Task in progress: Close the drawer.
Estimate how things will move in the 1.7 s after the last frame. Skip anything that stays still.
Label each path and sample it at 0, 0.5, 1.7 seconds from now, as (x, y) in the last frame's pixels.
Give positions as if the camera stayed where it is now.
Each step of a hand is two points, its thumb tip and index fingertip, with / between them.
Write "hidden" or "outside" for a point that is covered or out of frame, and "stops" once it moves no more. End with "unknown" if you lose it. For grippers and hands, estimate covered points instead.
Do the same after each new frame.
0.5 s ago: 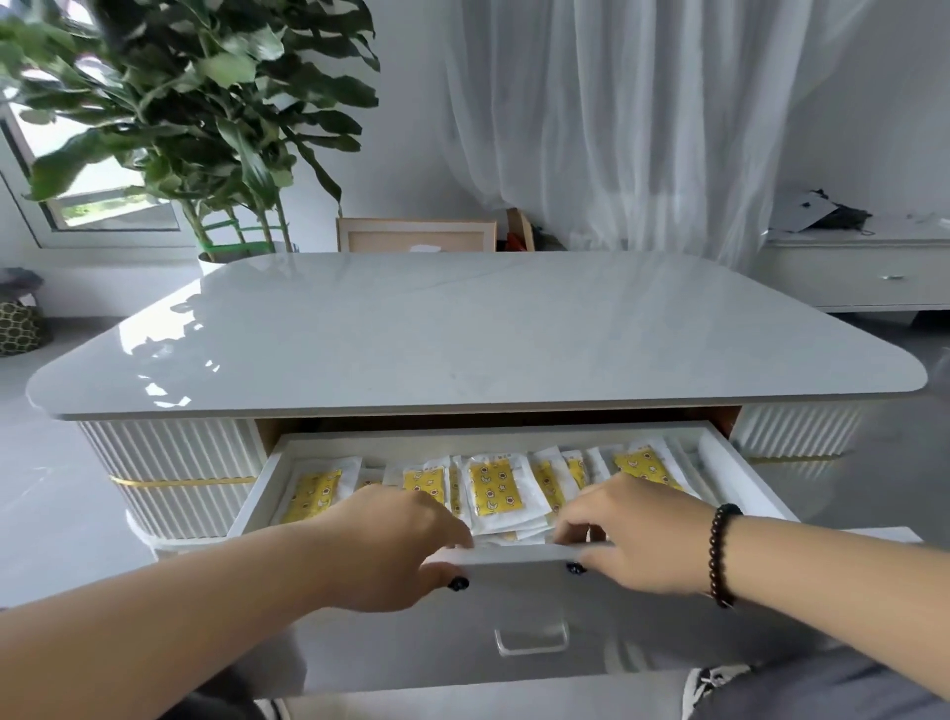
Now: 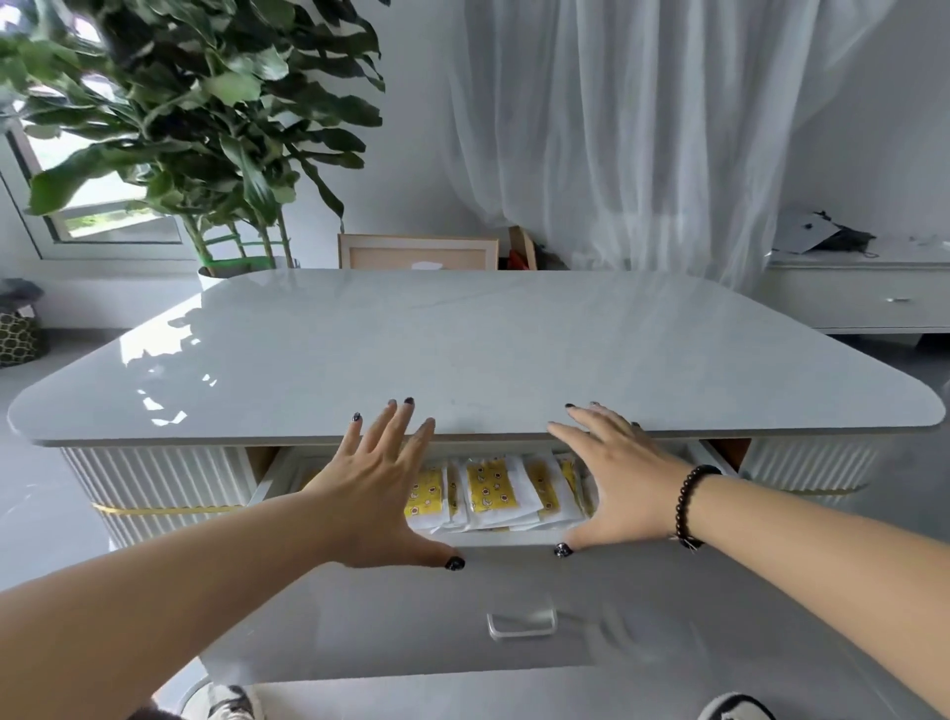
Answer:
white drawer with metal handle: (515, 598) (507, 536) (503, 497)
left hand: (464, 557)/(431, 410) (455, 491)/(417, 436) (414, 463)/(410, 408)
right hand: (554, 546)/(546, 416) (540, 477)/(539, 417) (592, 453)/(578, 425)

